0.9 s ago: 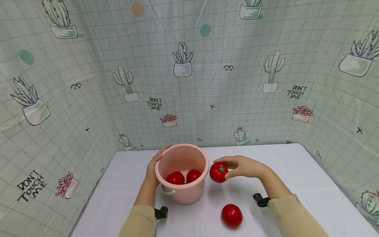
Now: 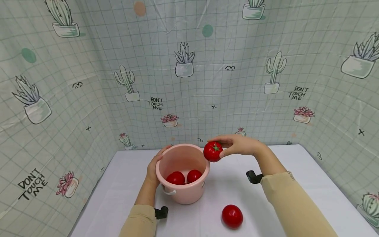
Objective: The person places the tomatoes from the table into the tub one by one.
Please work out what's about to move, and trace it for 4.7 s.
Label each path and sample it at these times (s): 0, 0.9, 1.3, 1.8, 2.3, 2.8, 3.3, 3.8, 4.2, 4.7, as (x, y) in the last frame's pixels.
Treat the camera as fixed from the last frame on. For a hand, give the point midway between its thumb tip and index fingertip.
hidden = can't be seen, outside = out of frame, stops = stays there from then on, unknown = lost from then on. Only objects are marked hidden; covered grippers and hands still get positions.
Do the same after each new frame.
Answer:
red tomato with green stem: (213, 151) (194, 155) (187, 164) (187, 175) hidden hidden hidden hidden hidden hidden
right hand: (215, 148) (194, 151) (187, 160) (185, 170) (186, 171) (188, 167) (203, 158) (226, 188) (230, 206) (231, 211)

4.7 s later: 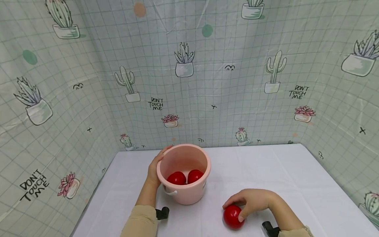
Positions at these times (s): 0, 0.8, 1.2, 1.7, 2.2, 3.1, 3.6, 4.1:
plain red tomato: (233, 217) (230, 193) (227, 178) (217, 163) (200, 156) (177, 161) (174, 164) (183, 166)
right hand: (232, 211) (228, 188) (226, 174) (216, 160) (199, 152) (175, 159) (171, 162) (172, 157)

